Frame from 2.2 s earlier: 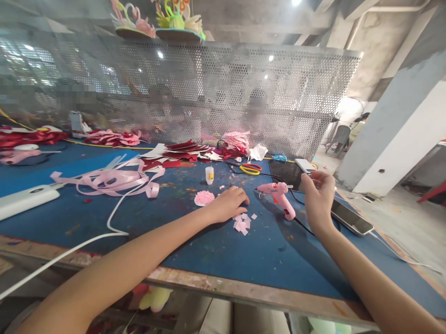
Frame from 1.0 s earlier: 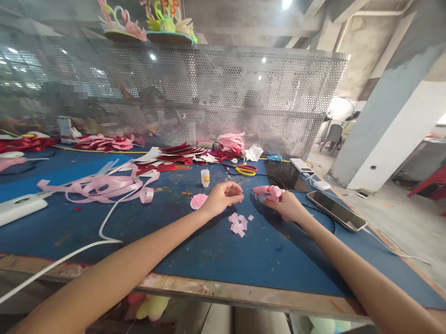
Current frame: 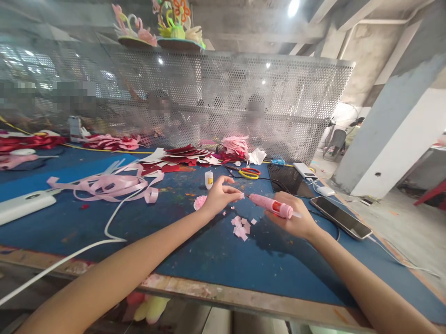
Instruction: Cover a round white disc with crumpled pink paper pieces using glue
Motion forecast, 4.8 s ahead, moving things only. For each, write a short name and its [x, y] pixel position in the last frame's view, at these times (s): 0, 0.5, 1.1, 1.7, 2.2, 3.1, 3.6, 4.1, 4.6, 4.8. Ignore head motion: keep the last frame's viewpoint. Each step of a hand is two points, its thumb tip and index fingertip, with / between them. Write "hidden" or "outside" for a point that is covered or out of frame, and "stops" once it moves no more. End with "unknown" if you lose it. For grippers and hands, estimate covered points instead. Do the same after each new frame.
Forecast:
small pink paper piece: [242, 196] [243, 197] [244, 195] [255, 210] [254, 211] [257, 209] [257, 211] [257, 214] [256, 221] [255, 221]
left hand: [243, 195]/[233, 184] [245, 196]/[234, 184] [245, 195]/[233, 184] [256, 212]/[245, 196] [256, 212]/[244, 196] [257, 215]/[248, 199] [259, 216]/[249, 200] [255, 216]/[251, 204] [252, 220]/[255, 210] [252, 221]/[256, 212]
right hand: [266, 211]/[278, 214] [266, 212]/[277, 216] [268, 207]/[270, 207] [265, 213]/[260, 206] [258, 216]/[256, 215] [262, 213]/[261, 215] [262, 214]/[261, 216] [262, 217]/[260, 219] [262, 221]/[260, 225] [262, 222]/[259, 225]

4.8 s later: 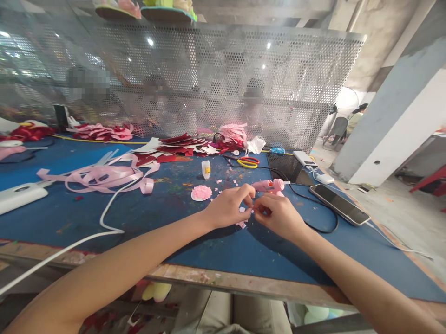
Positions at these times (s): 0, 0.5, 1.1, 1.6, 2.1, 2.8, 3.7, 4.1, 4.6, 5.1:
small pink paper piece: [252, 210] [252, 204] [252, 205] [254, 204] [253, 207] [258, 196] hidden hidden hidden hidden
left hand: [249, 210]/[253, 201] [251, 205]/[247, 192] [251, 208]/[248, 194] [251, 206]/[248, 194] [250, 209]/[246, 196] [259, 206]/[261, 189] [223, 173]/[232, 169] [241, 199]/[244, 196] [236, 207]/[233, 210] [239, 183]/[232, 182]
right hand: [259, 211]/[256, 213] [257, 205]/[256, 207] [257, 206]/[255, 209] [260, 205]/[258, 209] [259, 207]/[257, 212] [262, 199]/[260, 202] [295, 176]/[298, 184] [278, 176]/[277, 178] [266, 196]/[259, 191] [266, 193]/[264, 191]

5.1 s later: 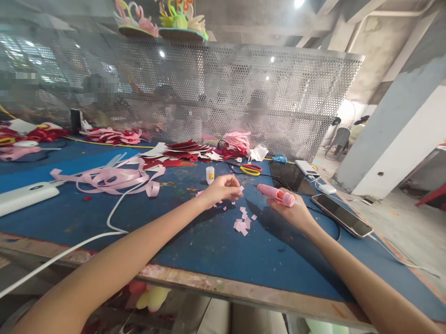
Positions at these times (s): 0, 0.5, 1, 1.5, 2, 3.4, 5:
pink hot glue gun: [277, 195] [279, 194] [278, 195] [278, 195] [278, 196] [271, 203] hidden
small pink paper piece: [241, 188] [244, 198] [246, 202] [245, 205] [243, 209] [242, 189] [245, 191]
small pink paper piece: hidden hidden [249, 208] [264, 252] stops
left hand: [243, 189]/[237, 189] [247, 199]/[246, 195] [249, 208]/[249, 198] [248, 207]/[246, 198] [249, 207]/[245, 204] [243, 189]/[235, 177] [245, 191]/[236, 180]
right hand: [269, 200]/[267, 198] [270, 198]/[278, 203] [269, 199]/[277, 204] [269, 200]/[277, 204] [269, 199]/[278, 204] [264, 207]/[275, 214] unknown

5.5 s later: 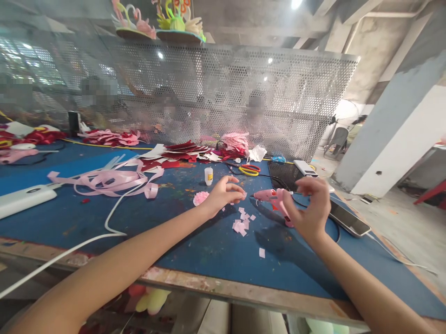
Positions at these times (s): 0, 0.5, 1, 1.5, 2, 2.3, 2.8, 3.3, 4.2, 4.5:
small pink paper piece: [245, 195] [254, 206] [256, 204] [256, 207] [255, 207] [254, 210] [253, 215] [253, 219] [248, 197] [239, 186]
left hand: [246, 196]/[238, 183] [255, 206]/[247, 191] [256, 206]/[248, 191] [255, 210]/[251, 191] [254, 209]/[251, 191] [254, 210]/[250, 195] [249, 217]/[251, 206] [250, 218]/[251, 208] [250, 196]/[250, 196] [239, 185]/[241, 186]
right hand: [284, 193]/[293, 185] [257, 208]/[254, 208] [258, 208]/[258, 211] [258, 209]/[258, 212] [257, 211]/[258, 213] [257, 213]/[257, 216] [258, 218]/[258, 221] [260, 218]/[260, 224] [260, 205]/[272, 214] [261, 204]/[270, 214]

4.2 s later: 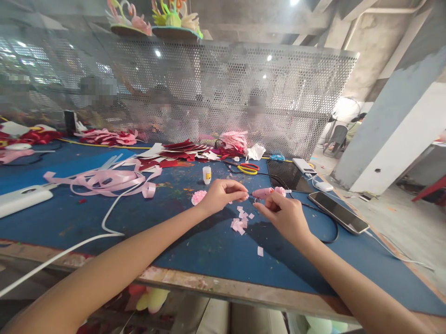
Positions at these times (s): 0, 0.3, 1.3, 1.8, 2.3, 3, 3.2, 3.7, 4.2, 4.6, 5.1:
pink hot glue gun: [271, 192] [271, 192] [271, 192] [271, 192] [271, 192] [271, 192] [272, 195] [274, 192] [272, 194] [269, 198] [265, 202]
small pink paper piece: [246, 196] [236, 185] hidden hidden hidden hidden hidden hidden hidden hidden hidden
left hand: [247, 195]/[248, 194] [236, 184]/[239, 185] [232, 189]/[234, 192] [224, 185]/[233, 185] [242, 205]/[245, 204] [241, 201]/[245, 203] [242, 198]/[245, 195] [241, 191]/[236, 181] [241, 190]/[231, 179] stops
right hand: [258, 203]/[270, 212] [259, 203]/[268, 213] [257, 206]/[266, 217] [255, 210]/[261, 217] [255, 211]/[261, 217] [283, 184]/[289, 176] [270, 194]/[270, 188] [266, 196]/[270, 199] [265, 198]/[270, 201] [262, 202]/[274, 209] [260, 207]/[270, 212]

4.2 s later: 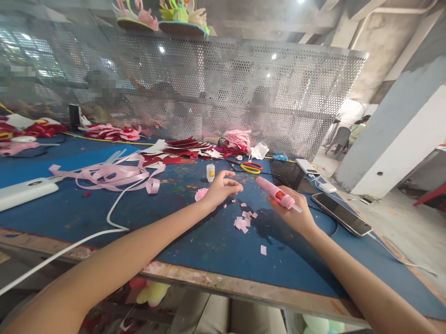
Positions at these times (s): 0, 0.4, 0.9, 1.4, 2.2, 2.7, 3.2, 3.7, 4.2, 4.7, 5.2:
pink hot glue gun: [277, 193] [274, 196] [269, 201] [269, 202] [277, 191] stops
small pink paper piece: [240, 187] [241, 186] [242, 188] [243, 188] [247, 190] [255, 203] [257, 207] [258, 204] [258, 206] [256, 212] [255, 213]
left hand: [245, 188]/[235, 177] [243, 187]/[233, 175] [243, 188]/[234, 174] [243, 188]/[236, 176] [247, 191]/[239, 178] [256, 205]/[248, 186] [258, 209]/[250, 191] [259, 209]/[254, 191] [258, 209]/[255, 192] [255, 214]/[259, 195] [252, 213]/[259, 199]
right hand: [269, 197]/[274, 200] [266, 201]/[278, 208] [264, 206]/[273, 211] [264, 206]/[274, 211] [270, 193]/[273, 196] [263, 206]/[261, 205] [262, 209]/[257, 210] [263, 207]/[260, 210] [263, 209]/[260, 211] [261, 213]/[259, 215] [261, 210]/[259, 217]

